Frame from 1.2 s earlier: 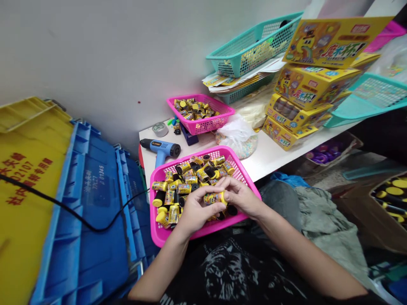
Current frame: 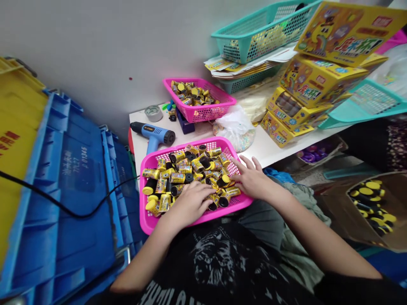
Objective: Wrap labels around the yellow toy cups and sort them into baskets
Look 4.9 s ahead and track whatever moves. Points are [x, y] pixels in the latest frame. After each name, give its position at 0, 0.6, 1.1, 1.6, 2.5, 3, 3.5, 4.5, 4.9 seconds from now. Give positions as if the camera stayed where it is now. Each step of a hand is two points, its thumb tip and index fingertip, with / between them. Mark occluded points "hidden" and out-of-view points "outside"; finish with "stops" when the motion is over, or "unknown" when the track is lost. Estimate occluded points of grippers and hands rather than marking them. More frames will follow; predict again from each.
yellow printed label sleeve: [233, 191] [235, 189] [228, 186] [219, 179] [214, 176] [186, 174] [201, 185] [208, 190] [207, 193]
black toy cup with yellow lid: hidden hidden hidden hidden hidden [207, 160] [217, 181] [213, 190] [211, 193]
left hand: [213, 201]/[219, 193] [211, 191]/[217, 187] [218, 184]/[218, 176] [217, 179]/[212, 173] [219, 184]/[214, 168] [183, 175]/[185, 174] [197, 179]/[201, 176] [217, 196]/[215, 183] [207, 194]/[212, 183]
right hand: [235, 184]/[230, 181] [250, 189]/[237, 190] [238, 185]/[228, 187] [224, 179]/[226, 176] [218, 176]/[227, 181] [205, 168]/[206, 162] [217, 189]/[210, 175] [220, 189]/[213, 185] [242, 161]/[223, 168]

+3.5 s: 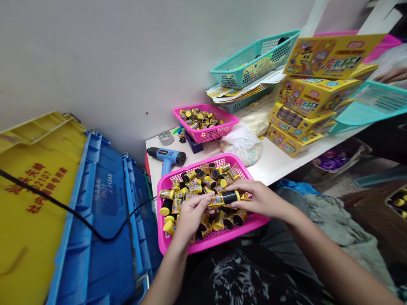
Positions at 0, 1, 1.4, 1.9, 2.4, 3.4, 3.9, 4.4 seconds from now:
yellow printed label sleeve: [215, 202] [222, 207] [221, 210] hidden hidden hidden hidden hidden
black toy cup with yellow lid: [230, 197] [227, 206] [225, 210] hidden hidden hidden hidden hidden
yellow printed label sleeve: hidden hidden hidden [231, 202] [221, 185] [158, 197] [194, 197] [205, 198]
left hand: [211, 196]/[215, 193] [232, 212]/[228, 200] [222, 211]/[226, 200] [219, 214]/[224, 212] [222, 191]/[217, 181] [154, 196]/[156, 192] [190, 195]/[195, 191] [200, 193]/[206, 189]
right hand: [231, 205]/[223, 191] [234, 205]/[227, 202] [251, 176]/[235, 184] [233, 196]/[235, 197] [224, 188]/[223, 186] [183, 215]/[181, 206] [212, 194]/[207, 177] [223, 203]/[218, 174]

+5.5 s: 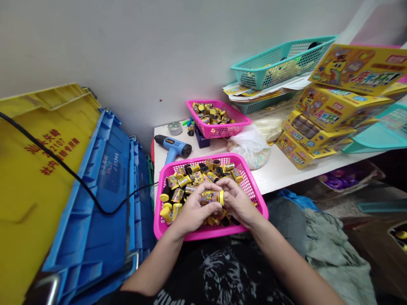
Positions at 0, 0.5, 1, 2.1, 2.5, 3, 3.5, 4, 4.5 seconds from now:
yellow printed label sleeve: [211, 197] [222, 201] [218, 198] [214, 197] [223, 205] [192, 194] hidden hidden hidden
black toy cup with yellow lid: [214, 197] [223, 201] [220, 197] [218, 198] [224, 205] [192, 194] hidden hidden hidden
yellow printed label sleeve: hidden hidden hidden hidden hidden hidden [230, 200] [229, 202] [220, 192]
left hand: [223, 204]/[220, 192] [229, 205]/[229, 196] [233, 205]/[226, 190] [226, 201]/[224, 190] [238, 214]/[232, 198] [199, 202]/[201, 190] [194, 190]/[198, 186] [227, 191]/[221, 179] [220, 188]/[214, 177]
right hand: [223, 194]/[218, 186] [233, 197]/[223, 190] [229, 196]/[219, 185] [229, 191]/[220, 180] [235, 201]/[220, 193] [242, 178]/[239, 181] [233, 204]/[232, 208] [234, 198]/[227, 201] [229, 186]/[224, 178]

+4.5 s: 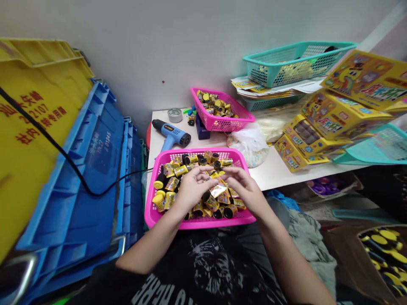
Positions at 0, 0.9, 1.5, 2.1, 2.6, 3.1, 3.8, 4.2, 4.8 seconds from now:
yellow printed label sleeve: [218, 186] [175, 171] [199, 178] [208, 185] [210, 188] [215, 194] [219, 193] [217, 193] [226, 208]
black toy cup with yellow lid: hidden [207, 175] [233, 179] [221, 185] [216, 189] [219, 195] [222, 192] [222, 194] [228, 209]
left hand: [219, 181]/[213, 170] [174, 166]/[174, 163] [202, 176]/[203, 176] [209, 177]/[210, 177] [221, 194]/[221, 183] [226, 203]/[227, 189] [214, 190]/[223, 181] [226, 198]/[223, 185] [238, 221]/[240, 203]
right hand: [228, 180]/[224, 171] [203, 178]/[208, 173] [235, 183]/[240, 173] [221, 190]/[221, 179] [225, 182]/[210, 175] [231, 194]/[218, 183] [229, 199]/[225, 183] [230, 201]/[226, 179] [238, 214]/[227, 193]

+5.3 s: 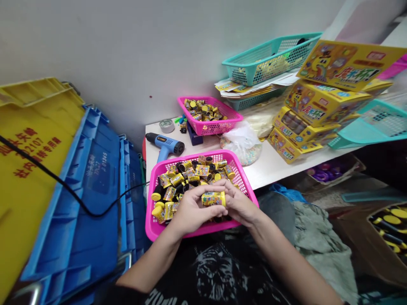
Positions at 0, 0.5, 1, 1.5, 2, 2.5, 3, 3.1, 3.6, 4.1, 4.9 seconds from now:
yellow printed label sleeve: [212, 199] [215, 192] [184, 188] [180, 187] [183, 184] [151, 182] [148, 186] [150, 187] [182, 191] [198, 191] [205, 199]
black toy cup with yellow lid: [214, 199] [218, 191] hidden hidden hidden hidden hidden hidden hidden hidden hidden
black toy cup with yellow lid: hidden hidden hidden hidden hidden hidden hidden hidden [199, 180] [203, 190] [208, 199]
left hand: [227, 206]/[224, 190] [210, 191]/[217, 181] [190, 182]/[185, 179] [185, 182]/[183, 179] [190, 184]/[188, 179] [154, 179]/[152, 173] [153, 180]/[153, 177] [155, 182]/[155, 180] [190, 188]/[189, 183] [196, 191]/[204, 182] [218, 204]/[217, 190]
right hand: [224, 196]/[215, 188] [221, 196]/[216, 185] [227, 174]/[225, 164] [225, 191]/[224, 196] [217, 194]/[219, 195] [173, 163]/[173, 163] [182, 169]/[181, 171] [184, 169]/[181, 166] [201, 187]/[205, 171] [204, 199]/[206, 186] [216, 194]/[211, 192]

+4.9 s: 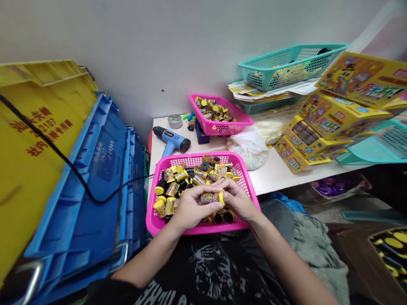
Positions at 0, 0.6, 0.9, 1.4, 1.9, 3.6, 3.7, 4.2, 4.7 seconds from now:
yellow printed label sleeve: [211, 198] [216, 192] [217, 194] [217, 196] [216, 191] hidden hidden hidden hidden
black toy cup with yellow lid: [214, 198] [218, 192] [220, 194] [219, 197] [217, 191] hidden hidden hidden hidden
left hand: [224, 205]/[224, 191] [212, 190]/[218, 182] [213, 190]/[218, 184] [228, 202]/[227, 190] [230, 196]/[229, 183] [161, 200]/[164, 195] [162, 199]/[163, 193] [164, 189]/[166, 182] [166, 192]/[168, 185]
right hand: [223, 195]/[217, 192] [221, 202]/[222, 185] [222, 204]/[223, 186] [229, 191]/[216, 182] [227, 184]/[220, 185] [223, 201]/[220, 198] [222, 202]/[218, 205] [183, 185]/[182, 187] [209, 170]/[210, 168]

